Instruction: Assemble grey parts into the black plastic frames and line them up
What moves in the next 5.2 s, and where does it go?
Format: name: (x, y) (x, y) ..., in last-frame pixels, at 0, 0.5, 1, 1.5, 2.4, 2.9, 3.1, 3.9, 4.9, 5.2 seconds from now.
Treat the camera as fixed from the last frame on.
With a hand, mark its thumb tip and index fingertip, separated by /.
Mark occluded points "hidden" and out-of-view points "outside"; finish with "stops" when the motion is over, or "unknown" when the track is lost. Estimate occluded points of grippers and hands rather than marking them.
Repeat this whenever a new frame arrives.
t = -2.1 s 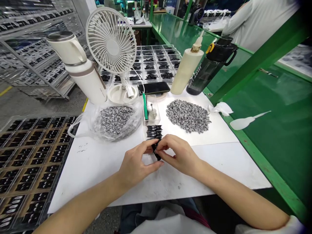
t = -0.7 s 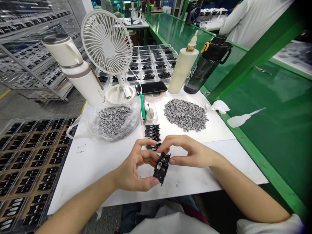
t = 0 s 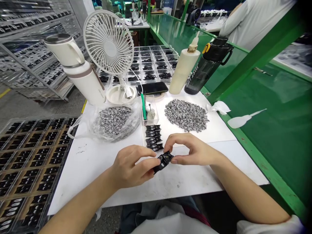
black plastic frame: (163, 162) (158, 153) (157, 147) (157, 146) (156, 145) (155, 145) (155, 146) (156, 150) (153, 148) (153, 147)
left hand: (152, 167)/(159, 163) (154, 159)/(156, 154) (154, 150)/(152, 145) (152, 146)/(148, 142) (152, 147)/(149, 144) (151, 147)/(149, 142) (152, 148)/(151, 144) (152, 151)/(150, 147) (152, 149)/(146, 147) (151, 149)/(146, 147)
right hand: (171, 162)/(167, 153) (167, 154)/(164, 148) (164, 142)/(164, 141) (164, 142)/(166, 143) (162, 143)/(160, 139) (163, 144)/(159, 139) (162, 143)/(159, 139) (164, 150)/(158, 139) (237, 122)/(239, 109) (233, 123)/(233, 118)

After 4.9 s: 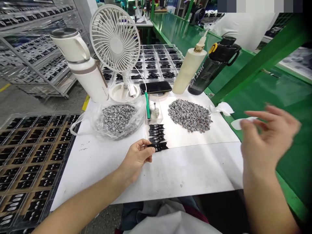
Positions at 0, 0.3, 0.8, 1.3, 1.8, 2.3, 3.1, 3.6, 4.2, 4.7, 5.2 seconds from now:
small white squeeze bottle: (239, 124) (244, 121) (224, 145) (190, 151) (188, 151) (189, 151) (190, 152) (257, 124) (243, 120) stops
thin metal pick: (155, 107) (155, 107) (155, 107) (155, 107) (155, 107) (155, 107) (155, 107) (155, 107) (155, 107) (164, 99) (172, 139)
right hand: (244, 123)/(246, 110) (237, 124)/(237, 120) (200, 140)/(206, 133) (177, 150)/(173, 150) (175, 151)/(171, 151) (174, 151)/(171, 152) (173, 150)/(171, 151) (229, 121)/(244, 109) (237, 119)/(234, 112) (168, 97)/(164, 99) (177, 134)/(172, 136)

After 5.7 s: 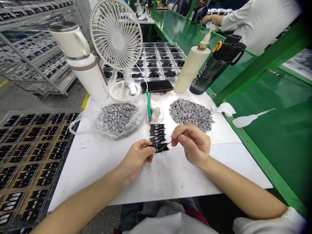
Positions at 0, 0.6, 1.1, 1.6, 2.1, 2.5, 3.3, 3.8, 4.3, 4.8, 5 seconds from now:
black plastic frame: (159, 148) (159, 147) (159, 148) (159, 148) (172, 158) (181, 174) (179, 181) (165, 154) (165, 151) stops
thin metal pick: (174, 140) (164, 101) (157, 105) stops
small grey part: hidden hidden hidden hidden (164, 129) (175, 170) (175, 179) hidden hidden hidden hidden
left hand: (156, 149)/(152, 147) (156, 149)/(151, 147) (157, 149)/(152, 146) (157, 149)/(152, 145) (166, 162)/(169, 158) (164, 175)/(177, 179) (165, 178)/(173, 178) (164, 154)/(161, 152) (161, 149)/(160, 150) (160, 150)/(159, 145) (159, 149)/(158, 144)
right hand: (180, 135)/(174, 136) (169, 97)/(165, 93) (125, 113)/(121, 114) (122, 115)/(121, 115) (165, 132)/(163, 127) (182, 170)/(179, 171) (182, 176)/(176, 178) (169, 154)/(164, 151) (166, 147)/(163, 144) stops

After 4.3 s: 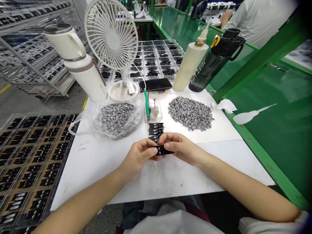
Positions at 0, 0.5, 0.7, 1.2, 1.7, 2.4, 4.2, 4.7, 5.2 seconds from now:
small white squeeze bottle: (246, 117) (246, 117) (246, 117) (246, 117) (246, 117) (246, 117) hidden (188, 149) (188, 150)
left hand: (159, 148)/(159, 149) (158, 149)/(157, 144) (157, 148)/(157, 143) (155, 149)/(151, 145) (156, 150)/(153, 145) stops
right hand: (164, 146)/(161, 143) (163, 147)/(162, 143) (163, 147)/(161, 142) (163, 146)/(161, 140) (170, 148)/(165, 137) (165, 151)/(160, 140) unknown

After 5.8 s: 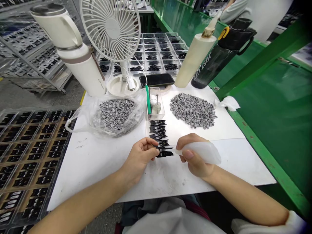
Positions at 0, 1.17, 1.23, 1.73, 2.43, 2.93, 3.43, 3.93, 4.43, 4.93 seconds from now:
small white squeeze bottle: (201, 152) (198, 152) (198, 152) (228, 129) (249, 113) stops
thin metal pick: (157, 101) (157, 101) (157, 101) (157, 101) (157, 101) (163, 97) (178, 139) (176, 141) (180, 109) (156, 97)

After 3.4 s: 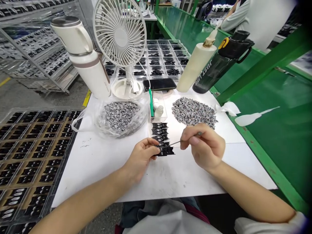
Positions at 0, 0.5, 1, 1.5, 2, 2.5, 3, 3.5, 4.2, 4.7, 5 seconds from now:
black plastic frame: (165, 151) (166, 151) (165, 151) (166, 151) (166, 152) (166, 153) (167, 154) (166, 151) (167, 144) (172, 149) (171, 149)
thin metal pick: (181, 140) (179, 142) (183, 112) (160, 100) (161, 98) (159, 99) (160, 100) (167, 95) (162, 103) stops
left hand: (160, 149)/(158, 145) (160, 149)/(158, 145) (160, 150)/(158, 145) (161, 150)/(159, 144) (162, 150)/(159, 146) (162, 151)/(160, 147) (163, 151)/(160, 147) (162, 150)/(160, 145) (160, 142)/(157, 139) (161, 155)/(167, 150) (160, 155)/(171, 151)
right hand: (191, 137)/(185, 139) (188, 137)/(183, 139) (192, 108)/(186, 109) (176, 98)/(170, 97) (162, 98)/(161, 97) (162, 102)/(163, 104) (162, 96)/(160, 96) (178, 80)/(174, 79) (176, 120)/(173, 123) (182, 152)/(183, 146) (183, 152)/(176, 143)

